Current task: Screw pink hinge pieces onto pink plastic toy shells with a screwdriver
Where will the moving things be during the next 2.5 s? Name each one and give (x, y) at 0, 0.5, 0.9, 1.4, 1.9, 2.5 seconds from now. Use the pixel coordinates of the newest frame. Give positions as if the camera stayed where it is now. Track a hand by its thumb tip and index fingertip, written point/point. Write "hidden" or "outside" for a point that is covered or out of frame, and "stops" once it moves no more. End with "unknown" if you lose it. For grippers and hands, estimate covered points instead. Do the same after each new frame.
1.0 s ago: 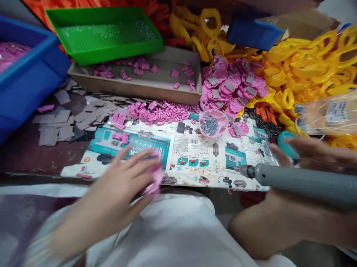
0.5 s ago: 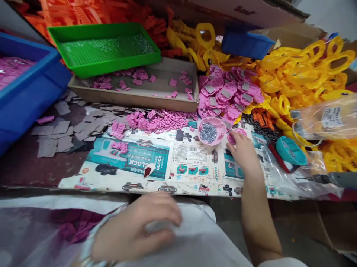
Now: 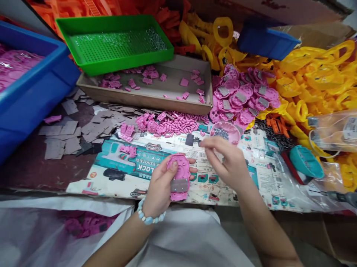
pink toy shell with grey insert: (178, 177) (177, 174) (182, 174) (167, 185) (164, 177) (173, 176)
small pink hinge piece: hidden hidden hidden (157, 131) (187, 167) (190, 182)
left hand: (182, 161)/(184, 157) (175, 163)/(180, 159) (179, 172)/(186, 174) (162, 180)/(169, 184) (161, 163)/(165, 166) (175, 159)/(178, 162)
right hand: (201, 153)/(194, 153) (188, 144)/(186, 144) (183, 168)/(180, 172) (162, 132)/(158, 132) (192, 164)/(188, 165) (193, 180)/(191, 179)

